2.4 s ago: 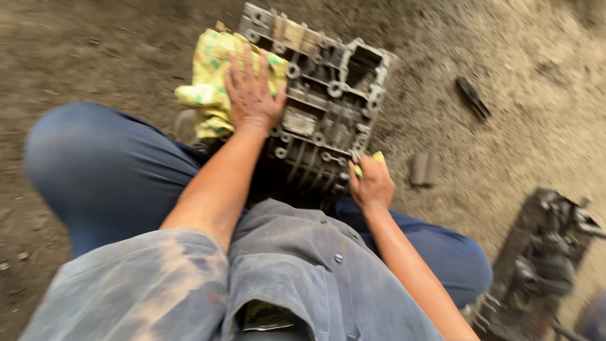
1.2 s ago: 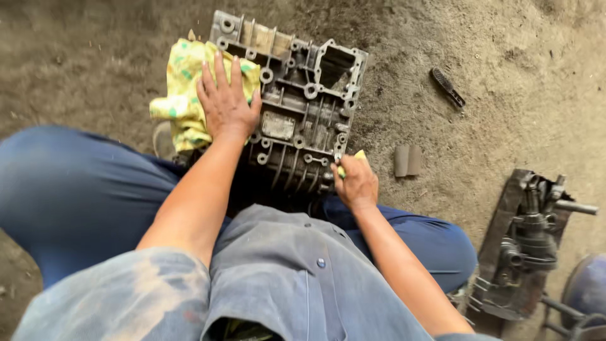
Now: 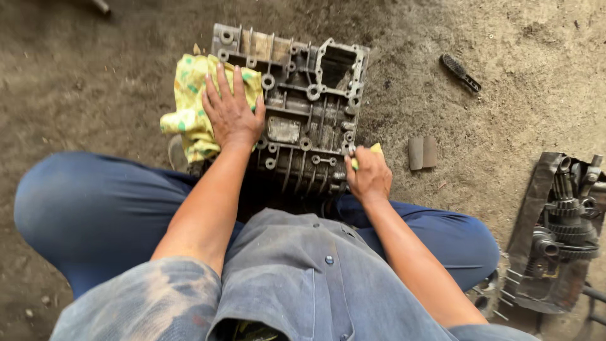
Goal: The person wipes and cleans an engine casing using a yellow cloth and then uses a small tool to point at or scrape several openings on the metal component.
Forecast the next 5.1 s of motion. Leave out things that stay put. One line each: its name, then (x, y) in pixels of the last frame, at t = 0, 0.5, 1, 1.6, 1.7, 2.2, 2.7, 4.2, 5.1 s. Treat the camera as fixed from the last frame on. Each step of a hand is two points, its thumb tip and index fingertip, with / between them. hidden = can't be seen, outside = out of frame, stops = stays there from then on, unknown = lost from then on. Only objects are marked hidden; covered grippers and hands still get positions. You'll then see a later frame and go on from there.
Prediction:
small yellow rag bunched with a small metal scraper: (365, 156) (368, 153) (369, 140) (357, 161) (359, 160) (353, 161) (351, 153) (361, 128) (358, 121)
right hand: (345, 156)/(354, 157) (349, 155)/(359, 157) (353, 146)/(360, 147) (363, 142)/(360, 137) (367, 139)/(363, 134) (364, 142)/(361, 139) (364, 133)/(363, 130) (340, 129)/(347, 128) (338, 117)/(346, 118)

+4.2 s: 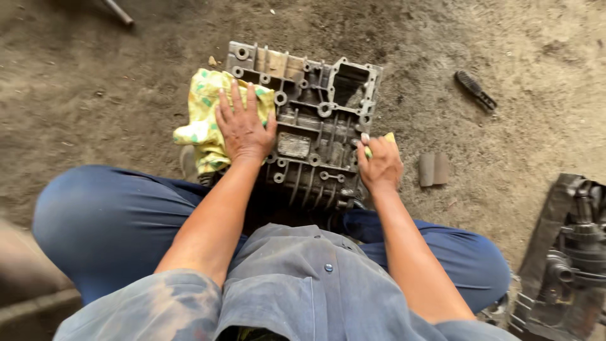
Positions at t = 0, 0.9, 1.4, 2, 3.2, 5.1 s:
small yellow rag bunched with a small metal scraper: (378, 145) (375, 138) (374, 126) (375, 124) (381, 100) (313, 165)
right hand: (357, 145)/(363, 144) (355, 134)/(363, 134) (357, 128)/(364, 127) (355, 126)/(362, 123) (362, 102)/(369, 106) (311, 176)/(312, 164)

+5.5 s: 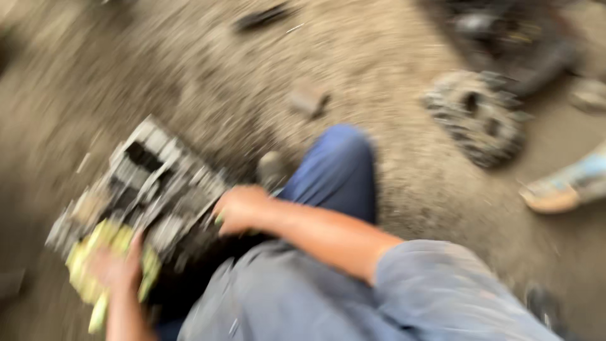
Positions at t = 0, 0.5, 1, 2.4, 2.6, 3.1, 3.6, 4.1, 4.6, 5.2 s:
small yellow rag bunched with a small metal scraper: (210, 226) (226, 195) (218, 195) (262, 213) (247, 205) (245, 199) (249, 195) (237, 200) (237, 203) (237, 206)
left hand: (143, 229)/(102, 236) (144, 239)/(91, 249) (169, 282)/(125, 256) (187, 266)/(142, 243) (168, 259)/(135, 244) (178, 264)/(127, 246) (175, 264)/(118, 251) (163, 260)/(122, 254) (164, 265)/(124, 253) (165, 268)/(126, 255)
right hand: (227, 231)/(223, 220) (213, 196)/(214, 189) (209, 208)/(208, 201) (250, 230)/(257, 202) (248, 228)/(249, 199) (242, 216)/(242, 191) (248, 207)/(240, 198) (241, 217)/(231, 209) (232, 218)/(227, 212) (231, 218)/(225, 213)

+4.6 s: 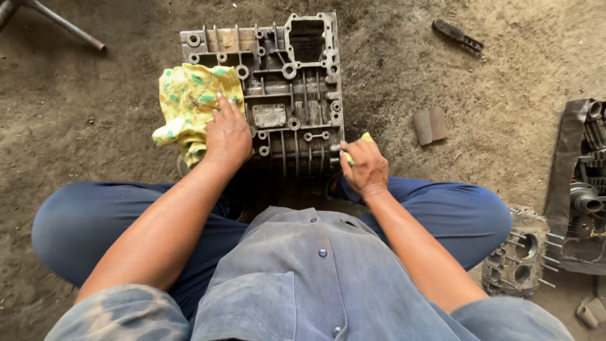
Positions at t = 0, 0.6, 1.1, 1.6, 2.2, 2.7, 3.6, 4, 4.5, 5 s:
small yellow rag bunched with a small metal scraper: (357, 149) (355, 150) (353, 140) (351, 147) (349, 149) (351, 147) (331, 136) (352, 135) (343, 146) (346, 147)
left hand: (244, 138)/(227, 100) (243, 142)/(227, 103) (242, 139)/(226, 100) (239, 135)/(224, 100) (240, 134)/(223, 97) (241, 130)/(227, 98) (240, 137)/(233, 99) (241, 127)/(233, 109) (241, 122)/(236, 111) (238, 122)/(234, 112)
right hand: (340, 155)/(341, 148) (339, 155)/(340, 147) (340, 149)/(341, 140) (338, 152)/(339, 145) (336, 157)/(337, 149) (334, 155)/(335, 148) (316, 148)/(318, 141) (337, 142)/(339, 133) (331, 157)/(333, 151) (335, 156)/(339, 152)

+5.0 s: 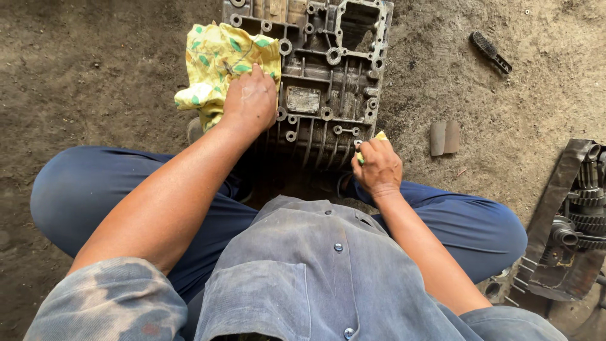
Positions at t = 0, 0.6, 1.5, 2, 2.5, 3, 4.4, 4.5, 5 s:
small yellow rag bunched with a small metal scraper: (369, 148) (364, 145) (354, 144) (355, 141) (356, 139) (356, 120) (352, 93) (351, 98) (355, 111)
left hand: (263, 95)/(259, 82) (267, 105)/(260, 79) (268, 109)/(263, 72) (264, 106)/(265, 71) (264, 105)/(263, 71) (261, 102)/(263, 70) (262, 106)/(264, 73) (261, 104)/(264, 71) (257, 101)/(262, 66)
right hand: (356, 154)/(362, 151) (351, 154)/(355, 151) (340, 153)/(345, 150) (340, 149)/(345, 144) (340, 146)/(345, 143) (343, 128)/(348, 122) (345, 91)/(354, 97) (343, 95)/(353, 101) (339, 108)/(350, 113)

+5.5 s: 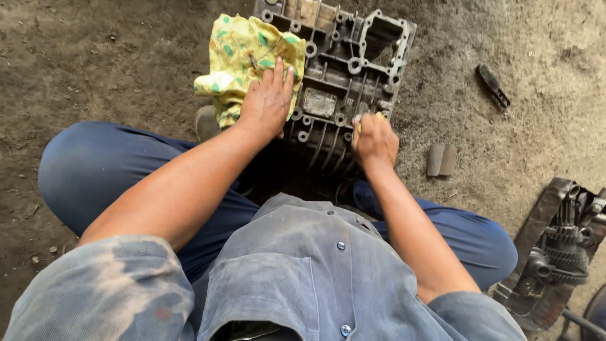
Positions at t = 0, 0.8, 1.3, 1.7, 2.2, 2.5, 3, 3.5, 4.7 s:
ribbed metal engine casing: (322, 86) (322, 86) (322, 86) (322, 86) (314, 86) (314, 87) (313, 85) (326, 91) (334, 39)
large yellow cloth with green leaf print: (250, 64) (250, 64) (288, 70) (213, 82) (212, 93) stops
small yellow rag bunched with a small metal scraper: (367, 122) (362, 153) (381, 167) (357, 190) (360, 198) (358, 199) (362, 195) (433, 100) (378, 123)
left hand: (276, 133)/(288, 67) (277, 129)/(290, 62) (277, 106)/(293, 71) (160, 73)/(141, 70) (214, 82)/(212, 103) (211, 80)/(222, 96) (213, 80)/(231, 95) (215, 50)/(225, 73) (257, 3)/(214, 1)
right hand: (354, 118)/(363, 122) (352, 146)/(363, 150) (383, 163)/(391, 157) (348, 177)/(364, 163) (352, 182)/(360, 170) (352, 185)/(360, 172) (354, 183)/(356, 174) (433, 66)/(426, 66) (389, 104)/(392, 97)

